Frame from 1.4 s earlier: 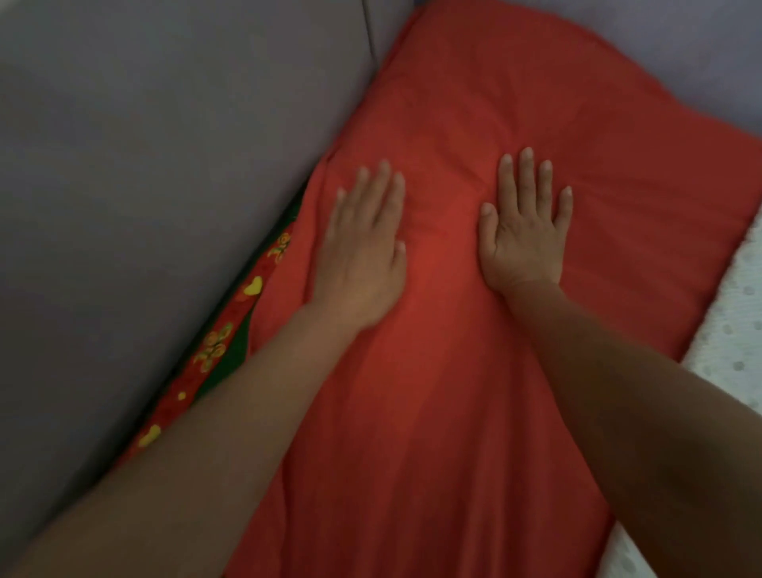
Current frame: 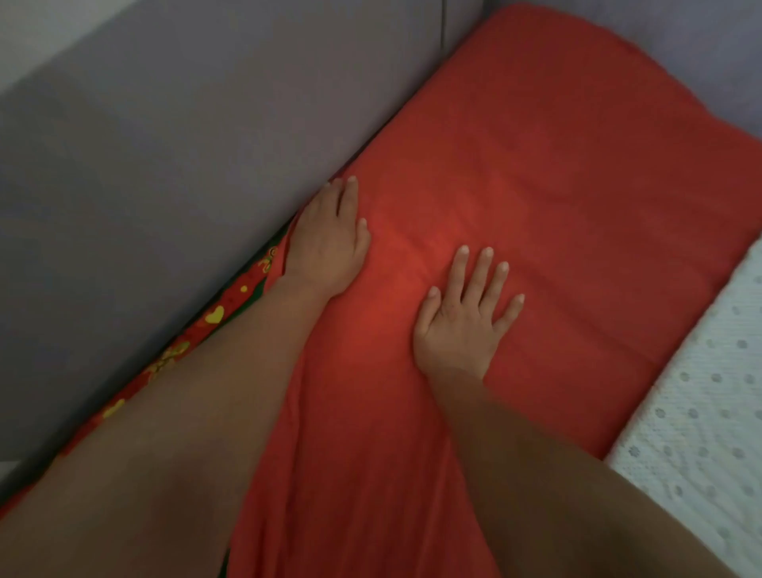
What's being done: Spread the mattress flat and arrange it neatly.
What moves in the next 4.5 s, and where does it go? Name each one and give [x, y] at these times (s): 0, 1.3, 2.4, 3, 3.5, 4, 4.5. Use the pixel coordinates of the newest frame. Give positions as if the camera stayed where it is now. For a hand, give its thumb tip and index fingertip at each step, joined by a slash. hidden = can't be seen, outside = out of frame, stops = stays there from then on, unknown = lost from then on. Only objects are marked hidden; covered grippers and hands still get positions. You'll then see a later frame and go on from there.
red bed sheet: [411, 405] [351, 452] [327, 476] outside outside outside outside
left hand: [363, 218]/[346, 180] [271, 320]/[260, 274] [267, 354]/[256, 294] outside outside outside outside
right hand: [437, 292]/[470, 249] [440, 289]/[470, 251] [326, 475]/[348, 422] outside outside outside outside

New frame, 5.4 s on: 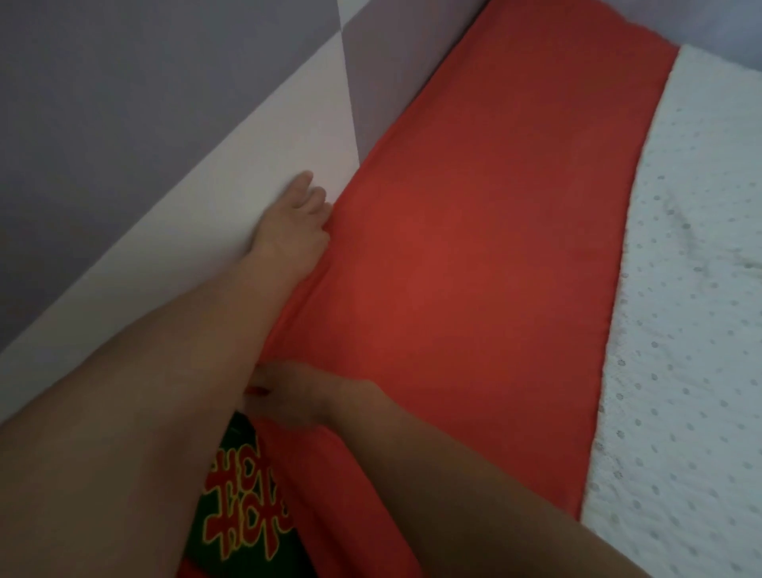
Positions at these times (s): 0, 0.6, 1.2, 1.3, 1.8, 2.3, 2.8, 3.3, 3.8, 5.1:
red bed sheet: [464, 310] [466, 341] [499, 414] [496, 438] [452, 438] [449, 569] outside outside outside outside
left hand: [317, 238]/[311, 236] [282, 414]/[329, 384] [213, 539]/[230, 503] [169, 550]/[185, 519] outside outside outside outside outside outside
right hand: [240, 397]/[245, 377] [355, 481]/[332, 432] outside outside outside outside outside outside outside [140, 566]/[150, 557]

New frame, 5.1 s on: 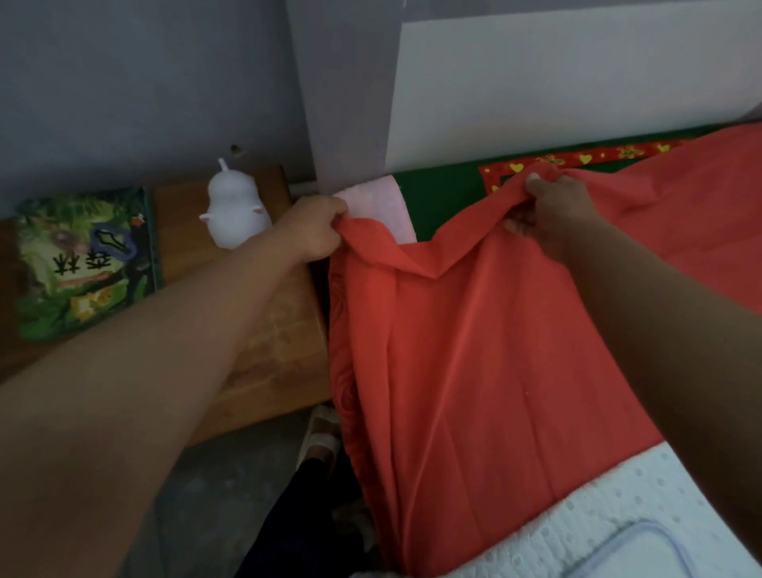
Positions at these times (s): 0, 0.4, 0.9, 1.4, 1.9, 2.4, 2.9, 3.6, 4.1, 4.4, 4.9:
red bed sheet: [571, 322] [585, 279] [566, 308] [549, 298] [600, 262] [596, 241] [618, 214] [596, 274] [592, 184] [601, 200] [760, 226]
left hand: [329, 236]/[340, 233] [348, 290]/[342, 259] [324, 284]/[316, 265] [325, 249]/[332, 226] [347, 278]/[360, 257] [340, 254]/[335, 226] [347, 222]/[351, 199] [370, 205]/[354, 207] [332, 192]/[322, 194] [326, 210]/[339, 194] [456, 199]/[476, 171]
right hand: [529, 176]/[522, 180] [437, 257]/[440, 240] [363, 361]/[340, 334] [354, 359]/[345, 351] [454, 273]/[428, 251] [448, 239]/[451, 185] [451, 198]/[460, 176] [503, 176]/[502, 164] [484, 155]/[491, 147] [472, 179]/[476, 166] [590, 182]/[586, 157]

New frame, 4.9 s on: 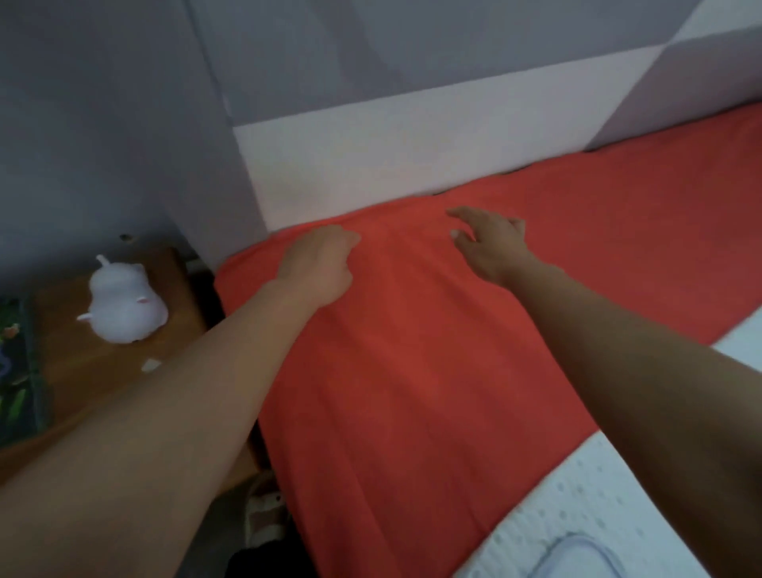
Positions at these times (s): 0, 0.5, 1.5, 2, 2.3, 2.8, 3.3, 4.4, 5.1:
red bed sheet: [583, 250] [583, 250] [577, 208] [599, 227] [587, 235] [585, 239] [628, 225] [591, 195] [591, 195]
left hand: [336, 260]/[354, 231] [472, 211]/[488, 195] [515, 180]/[501, 189] [543, 195]/[555, 165] [536, 204]/[538, 180] [534, 208]/[535, 182] [580, 185]/[585, 161] [573, 195]/[580, 170] [695, 458]/[712, 425]
right hand: [453, 228]/[449, 206] [573, 199]/[566, 190] [579, 156]/[577, 160] [577, 167]/[598, 149] [554, 173]/[581, 162] [554, 171]/[571, 164] [621, 159]/[643, 145] [627, 183]/[636, 169] outside

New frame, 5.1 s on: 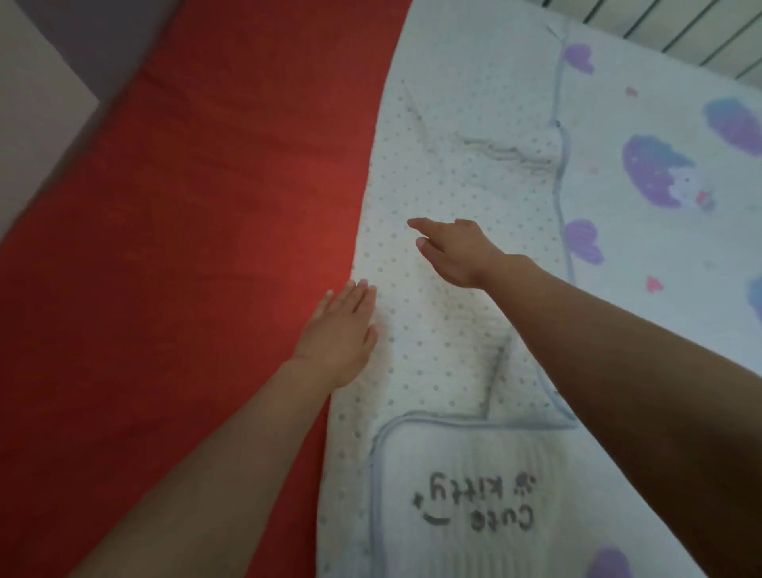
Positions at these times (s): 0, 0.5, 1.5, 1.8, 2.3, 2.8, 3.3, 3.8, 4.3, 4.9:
white quilted mattress pad with purple prints: [607, 274] [675, 407] [451, 527] outside outside outside outside outside outside outside
left hand: [375, 319]/[372, 278] [488, 455]/[486, 404] [81, 473]/[68, 469] outside outside outside outside outside outside outside
right hand: [421, 237]/[412, 221] [562, 382]/[549, 363] [314, 312]/[310, 307] [111, 324]/[92, 321] outside/[11, 348] outside outside outside outside outside

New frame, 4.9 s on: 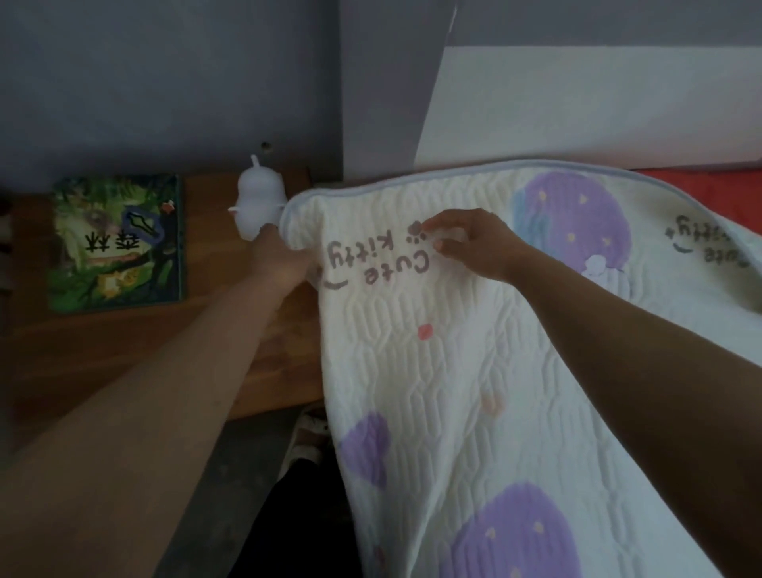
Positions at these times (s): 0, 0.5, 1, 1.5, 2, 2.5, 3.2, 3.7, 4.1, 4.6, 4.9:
white quilted mattress pad with purple prints: [571, 429] [556, 418] [560, 414] [551, 416] [546, 405] [550, 398] [560, 434] [550, 454] [529, 443] [520, 436] [530, 444]
left hand: [312, 256]/[296, 248] [397, 244]/[361, 239] [350, 235]/[342, 243] [350, 237]/[347, 218] [335, 203]/[329, 202] [374, 184]/[354, 212] [370, 251]/[366, 253] [383, 271]/[364, 275] [355, 262]/[347, 266] [361, 217]/[358, 207] [398, 235]/[390, 198]
right hand: [434, 243]/[423, 228] [438, 248]/[425, 209] [436, 250]/[424, 213] [436, 251]/[424, 214] [436, 251]/[424, 213] [435, 249]/[423, 211] [461, 251]/[450, 209] [482, 261]/[517, 250] [494, 253]/[502, 254] [496, 242]/[496, 235] [496, 265]/[494, 234]

